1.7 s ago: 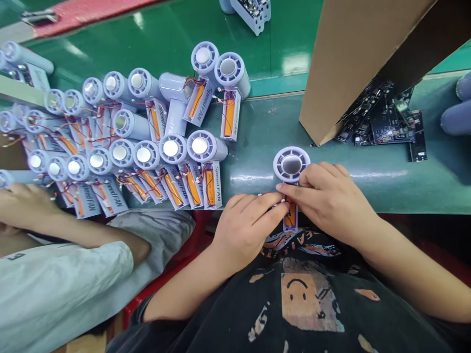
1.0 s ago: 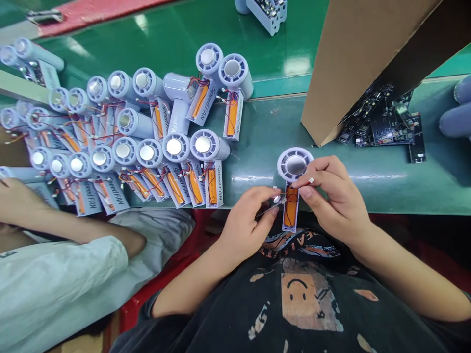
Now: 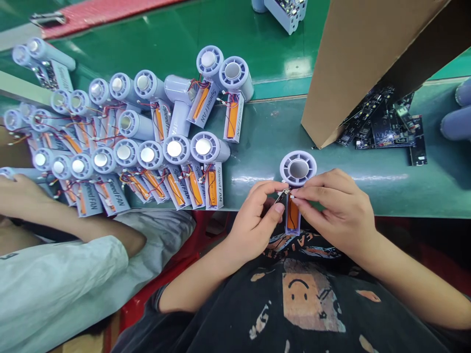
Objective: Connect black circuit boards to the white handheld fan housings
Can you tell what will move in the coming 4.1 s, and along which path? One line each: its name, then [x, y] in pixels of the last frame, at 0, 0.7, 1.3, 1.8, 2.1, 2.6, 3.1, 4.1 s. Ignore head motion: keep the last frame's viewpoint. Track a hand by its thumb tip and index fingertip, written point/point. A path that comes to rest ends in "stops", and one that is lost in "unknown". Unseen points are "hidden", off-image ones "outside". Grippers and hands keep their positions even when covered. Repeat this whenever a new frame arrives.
left hand: [281, 204]/[286, 189] [288, 205]/[298, 183] [288, 203]/[294, 185] [283, 206]/[294, 193] [285, 205]/[291, 191] [277, 209]/[290, 188] [283, 208]/[293, 184] [268, 192]/[291, 188]
right hand: [298, 195]/[292, 196] [300, 189]/[299, 201] [301, 191]/[296, 195] [297, 191]/[298, 197] [299, 197]/[300, 194] [300, 199]/[301, 200] [301, 195]/[302, 200] [302, 201]/[299, 205]

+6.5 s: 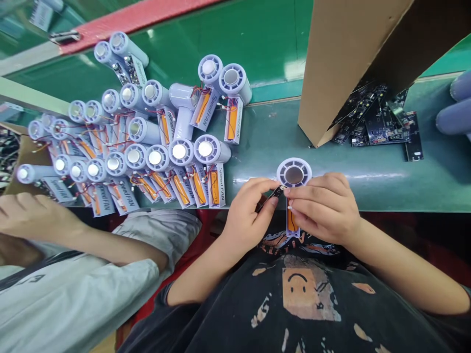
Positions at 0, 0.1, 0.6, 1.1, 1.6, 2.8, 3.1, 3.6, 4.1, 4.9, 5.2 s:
white handheld fan housing: [294, 190] [293, 190] [295, 189] [295, 191] [296, 189] [292, 182] stops
black circuit board: [271, 196] [271, 196] [273, 199] [276, 202] [278, 206] [302, 201] [307, 201] [303, 201] [301, 198] [303, 195] [304, 194]
left hand: [273, 197]/[281, 185] [274, 197]/[281, 185] [278, 205]/[290, 192] [280, 206]/[293, 196] [282, 211]/[293, 194] [284, 190]/[289, 188] [286, 190]/[291, 186] [285, 188]/[285, 188] [280, 193]/[284, 186] stops
right hand: [292, 204]/[290, 208] [292, 203]/[291, 206] [295, 195]/[298, 207] [296, 195]/[294, 198] [297, 196]/[304, 191] [304, 209]/[304, 214] [300, 201]/[305, 218] [297, 202]/[304, 218] [295, 201]/[301, 211] [300, 199]/[302, 197] [302, 198]/[303, 190]

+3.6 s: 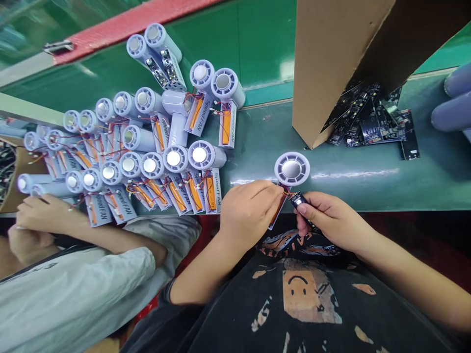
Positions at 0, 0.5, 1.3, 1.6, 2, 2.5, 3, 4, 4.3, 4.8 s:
white handheld fan housing: [288, 183] [290, 181] [289, 182] [289, 184] [288, 184] [289, 181] [293, 193] [287, 198] stops
black circuit board: [300, 204] [298, 201] [300, 198] [301, 197] [301, 198] [309, 205] [319, 200] [310, 200] stops
left hand: [281, 192]/[282, 192] [276, 197]/[280, 190] [278, 202]/[283, 191] [278, 199]/[283, 191] [272, 205]/[283, 192] [277, 201]/[282, 191] [283, 188]/[300, 170] [288, 198]/[291, 181] [293, 201]/[296, 193] [294, 201]/[297, 193]
right hand: [294, 206]/[301, 222] [292, 205]/[299, 215] [297, 202]/[299, 200] [298, 201]/[300, 193] [299, 201]/[300, 193] [304, 206]/[300, 196] [318, 205]/[310, 192] [314, 207]/[306, 207] [313, 206]/[308, 202] [318, 207]/[310, 204]

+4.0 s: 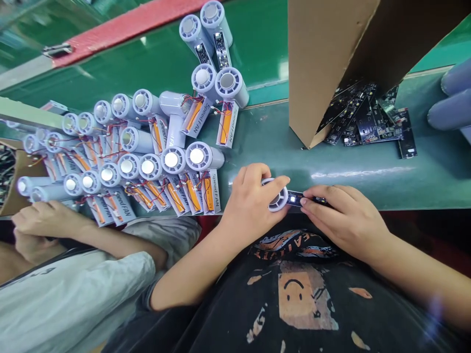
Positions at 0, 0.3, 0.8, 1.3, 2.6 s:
white handheld fan housing: [284, 198] [285, 199] [286, 198] [297, 200] outside
black circuit board: [307, 200] [309, 200] [310, 200] [316, 201] outside
left hand: [285, 198]/[288, 181] [290, 201]/[293, 193] [291, 201]/[294, 193] [285, 206]/[291, 173] [226, 112]/[225, 109]
right hand: [311, 207]/[304, 207] [310, 206]/[305, 202] [315, 207]/[307, 204] [332, 203]/[322, 193] outside

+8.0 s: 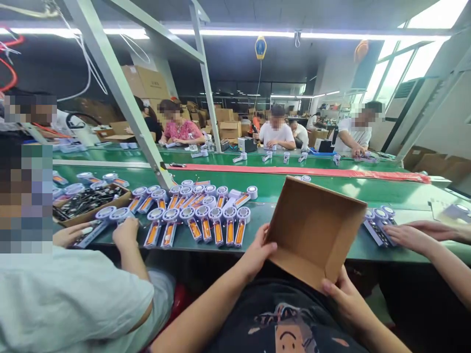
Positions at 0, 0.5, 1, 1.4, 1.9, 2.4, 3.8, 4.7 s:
shallow cardboard box: [315, 233] [276, 166] [273, 169] stops
white handheld fan housing: [284, 226] [284, 226] [284, 226] [284, 226] [275, 222] [275, 218] [271, 229] [269, 228]
black circuit board: hidden hidden hidden hidden [311, 206] [253, 220] [264, 232] [260, 228]
left hand: [278, 242]/[277, 220] [257, 232]/[253, 249] [259, 224]/[258, 238] [279, 243]/[291, 236] [273, 230]/[283, 230] [266, 222]/[262, 226] [270, 232]/[269, 231] [268, 227]/[267, 232]
right hand: [325, 274]/[317, 251] [284, 165]/[280, 172] [276, 166]/[277, 169] [316, 219]/[312, 210] [317, 212]/[313, 208] [279, 226]/[275, 224] [275, 225]/[274, 226] [268, 232]/[266, 226]

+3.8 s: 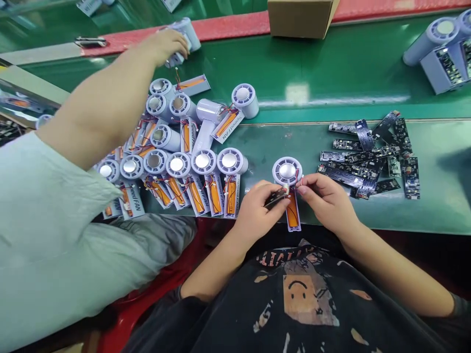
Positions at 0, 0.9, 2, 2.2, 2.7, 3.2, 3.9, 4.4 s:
white handheld fan housing: [290, 187] [285, 194] [280, 190] stops
black circuit board: [277, 198] [268, 196] [266, 208] [260, 198] [264, 198] [258, 216] [266, 212] [266, 212]
left hand: [286, 199]/[286, 195] [283, 197]/[281, 199] [275, 207]/[275, 208] [274, 201]/[273, 204] [271, 205]/[277, 200] [266, 219]/[260, 207] [263, 219]/[272, 206] [272, 214]/[271, 206]
right hand: [299, 186]/[297, 188] [284, 207]/[279, 199] [285, 198]/[281, 190] [279, 204]/[272, 200] [282, 201]/[281, 207] [278, 206]/[274, 210] [278, 207]/[281, 218] [284, 207]/[285, 219]

